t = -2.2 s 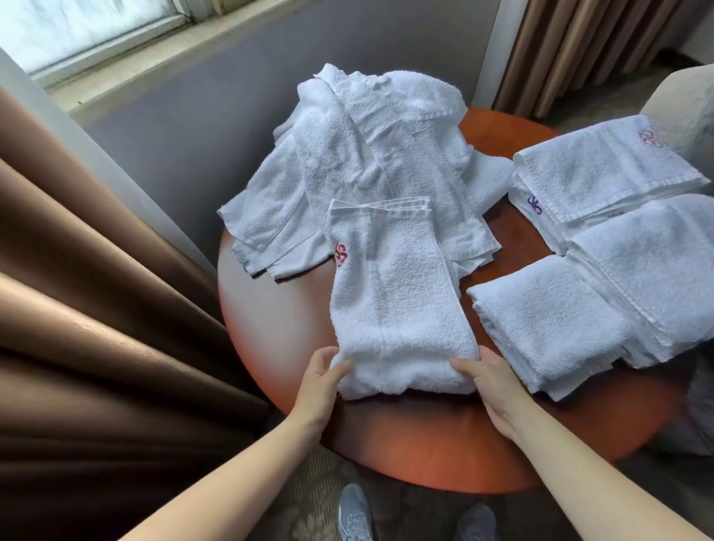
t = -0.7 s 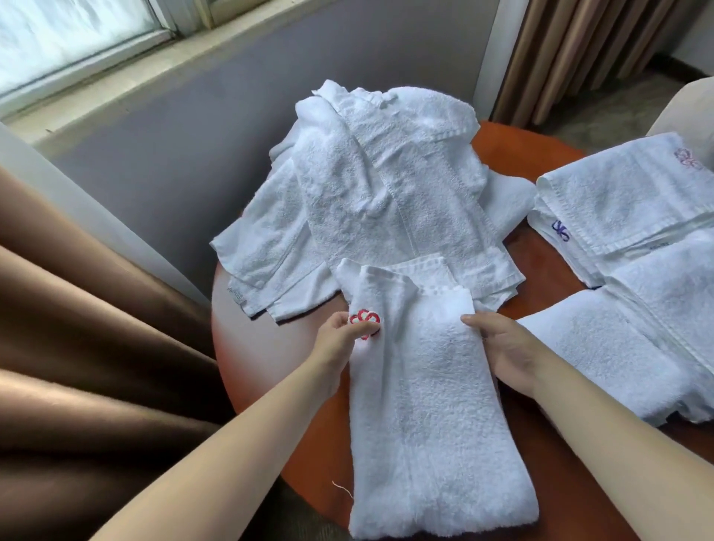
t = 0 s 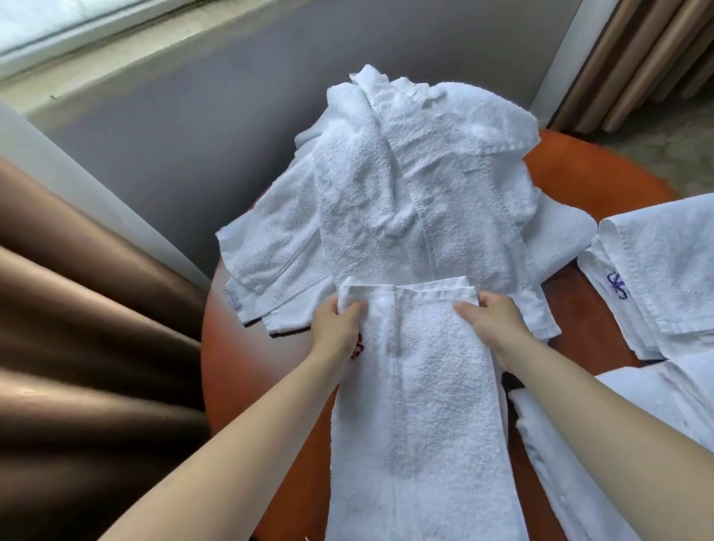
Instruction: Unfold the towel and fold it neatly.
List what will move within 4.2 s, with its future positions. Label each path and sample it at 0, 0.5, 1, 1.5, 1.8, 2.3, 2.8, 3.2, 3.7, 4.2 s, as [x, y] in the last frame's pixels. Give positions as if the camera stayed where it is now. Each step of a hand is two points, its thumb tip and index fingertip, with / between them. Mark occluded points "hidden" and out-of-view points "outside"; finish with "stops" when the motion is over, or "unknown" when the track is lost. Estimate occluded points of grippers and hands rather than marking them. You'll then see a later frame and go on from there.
white towel with red emblem: [422, 418] [420, 399] [414, 434] [407, 522] outside outside outside [429, 534] [426, 533] outside
left hand: [362, 300]/[361, 306] [373, 294]/[370, 283] [356, 316]/[362, 292] [354, 399]/[364, 363] [348, 511]/[360, 490] outside outside outside/[414, 510] [367, 508]/[315, 456] [382, 518]/[395, 512]
right hand: [450, 304]/[452, 307] [456, 289]/[455, 276] [475, 325]/[458, 306] [500, 418]/[482, 372] [509, 487]/[498, 460] outside/[495, 514] outside outside/[455, 484] [454, 520]/[506, 474] [477, 537]/[478, 505]

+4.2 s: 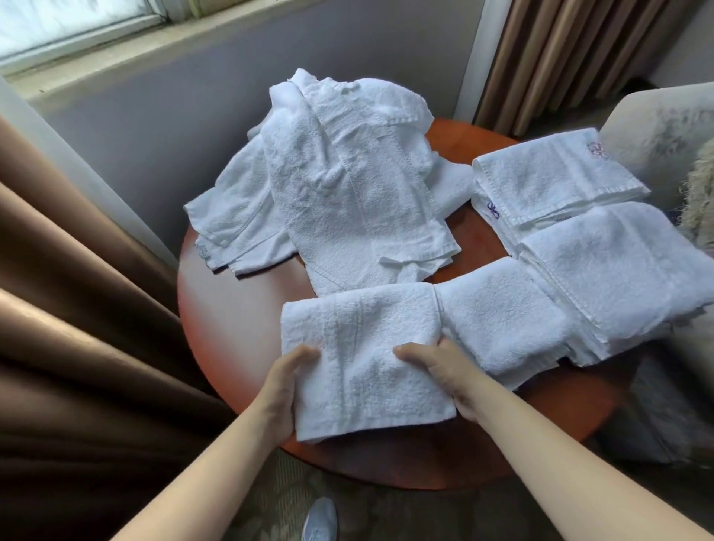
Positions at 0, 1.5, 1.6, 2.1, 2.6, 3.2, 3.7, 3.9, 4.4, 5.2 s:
white towel with red emblem: [366, 357] [478, 284] [480, 285] [496, 222] [573, 157] [555, 172] stops
left hand: [325, 349]/[336, 349] [454, 281]/[454, 280] [452, 283]/[460, 282] [470, 219]/[469, 217] [558, 149]/[540, 154] [564, 133]/[542, 97] [568, 156]/[530, 132] [565, 160]/[531, 136] [571, 163]/[537, 138] [354, 225]/[349, 219]
right hand: [391, 350]/[395, 341] [529, 256]/[525, 239] [533, 255]/[526, 238] [554, 194]/[551, 175] [629, 133]/[623, 119] [612, 130]/[608, 107] [569, 156]/[570, 132] [580, 144]/[566, 133] [566, 155]/[564, 134] [418, 235]/[415, 225]

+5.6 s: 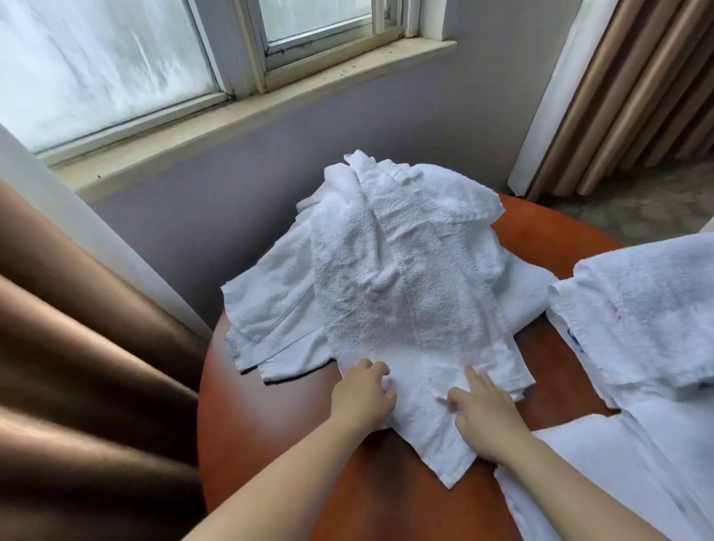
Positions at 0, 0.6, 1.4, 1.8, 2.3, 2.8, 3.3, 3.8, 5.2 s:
white towel with red emblem: [407, 296] [412, 294] [384, 320] [381, 325] [391, 330] [400, 343] [399, 345] [407, 371] [420, 378]
left hand: [388, 380]/[385, 364] [393, 342]/[400, 357] [395, 417]/[416, 409] [391, 429]/[430, 430] [365, 402]/[368, 380] [359, 391]/[354, 388] [357, 398]/[360, 387] [368, 382]/[382, 383] [409, 383]/[417, 373]
right hand: [460, 407]/[449, 402] [434, 381]/[429, 363] [426, 352]/[384, 377] [396, 368]/[387, 379] [453, 357]/[434, 358] [442, 361]/[426, 369] [436, 366]/[425, 372] [450, 418]/[430, 410] unknown

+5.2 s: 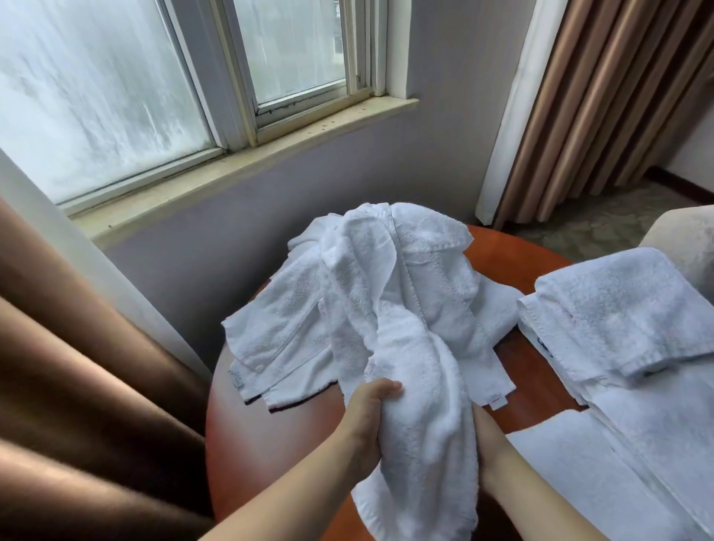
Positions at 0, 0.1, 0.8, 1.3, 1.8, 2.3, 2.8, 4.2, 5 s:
white towel with red emblem: [415, 390] [412, 391] [395, 413] [408, 422] [430, 429] [422, 407] [421, 382] [410, 438] [409, 424]
left hand: [407, 390]/[413, 381] [384, 387]/[392, 373] [335, 458]/[349, 433] [377, 386]/[395, 360] [415, 388]/[432, 363] [410, 352]/[409, 322] [404, 360]/[418, 333] [407, 369]/[418, 367] [390, 358]/[419, 357]

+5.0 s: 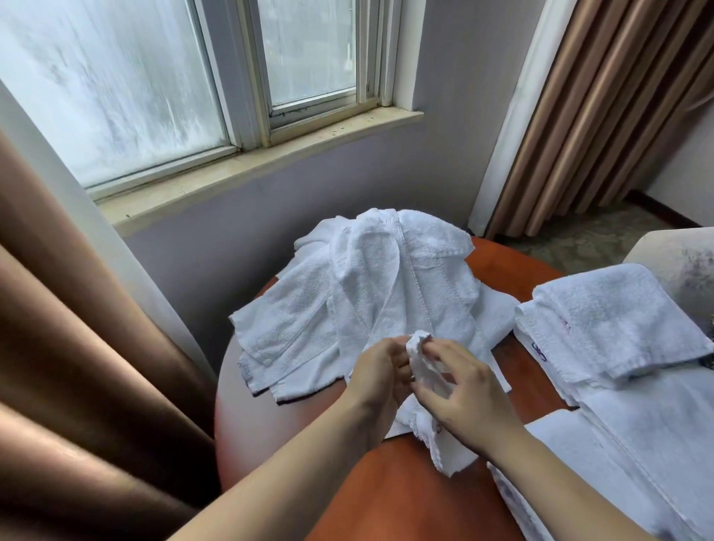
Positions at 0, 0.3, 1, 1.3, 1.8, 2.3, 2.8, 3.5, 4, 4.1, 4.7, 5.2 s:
white towel with red emblem: [426, 413] [434, 399] [477, 440] [550, 486] [576, 532] outside [544, 447] [497, 533] [498, 474] [497, 467] [519, 470] [541, 454]
left hand: [410, 352]/[437, 351] [396, 386]/[418, 341] [460, 433]/[467, 416] [507, 471]/[509, 451] [484, 477]/[478, 468] [495, 494]/[473, 474] [396, 442]/[395, 437] [488, 435]/[481, 407] [395, 452]/[377, 440] [389, 435]/[369, 430] [396, 381]/[414, 379] [378, 349]/[381, 348]
right hand: [410, 379]/[409, 350] [448, 355]/[442, 360] [499, 417]/[490, 424] [592, 453]/[588, 464] outside/[604, 509] [618, 516]/[620, 510] [622, 379]/[643, 384] [510, 453]/[532, 463] [552, 390]/[575, 408] [558, 389]/[572, 399] [510, 385]/[515, 398] [542, 380]/[550, 388]

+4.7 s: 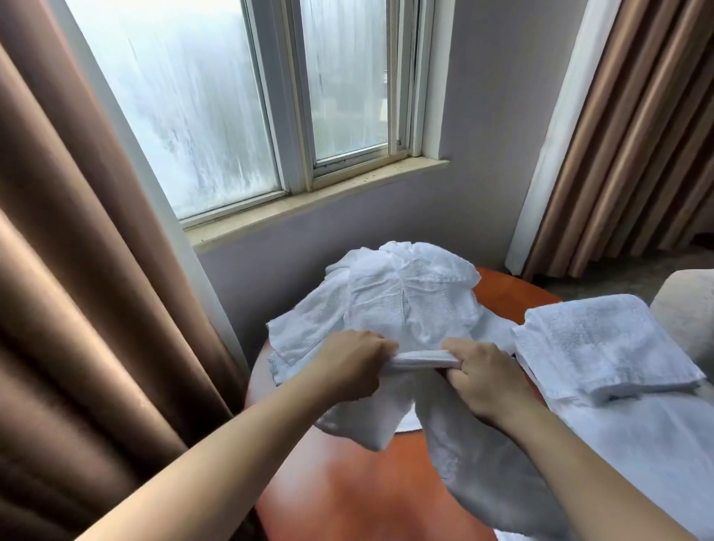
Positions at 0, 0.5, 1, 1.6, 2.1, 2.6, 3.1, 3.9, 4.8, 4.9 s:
white towel with red emblem: [452, 429] [473, 422] [405, 455] [407, 456] [412, 456] [418, 454] [417, 438] [392, 444] [405, 430] [399, 430]
left hand: [369, 359]/[381, 358] [354, 331]/[357, 331] [385, 339]/[379, 316] [381, 314]/[388, 344] [375, 370]/[397, 311] [391, 372]/[378, 400] [351, 339]/[362, 352] [379, 354]/[379, 340] [343, 367]/[334, 365] [346, 355]/[331, 351]
right hand: [447, 362]/[454, 374] [488, 370]/[492, 376] [385, 348]/[413, 373] [401, 337]/[401, 341] [393, 332]/[401, 350] [431, 314]/[431, 332] [452, 314]/[446, 331] [389, 316]/[381, 320] [450, 305]/[440, 302] [445, 306]/[438, 304]

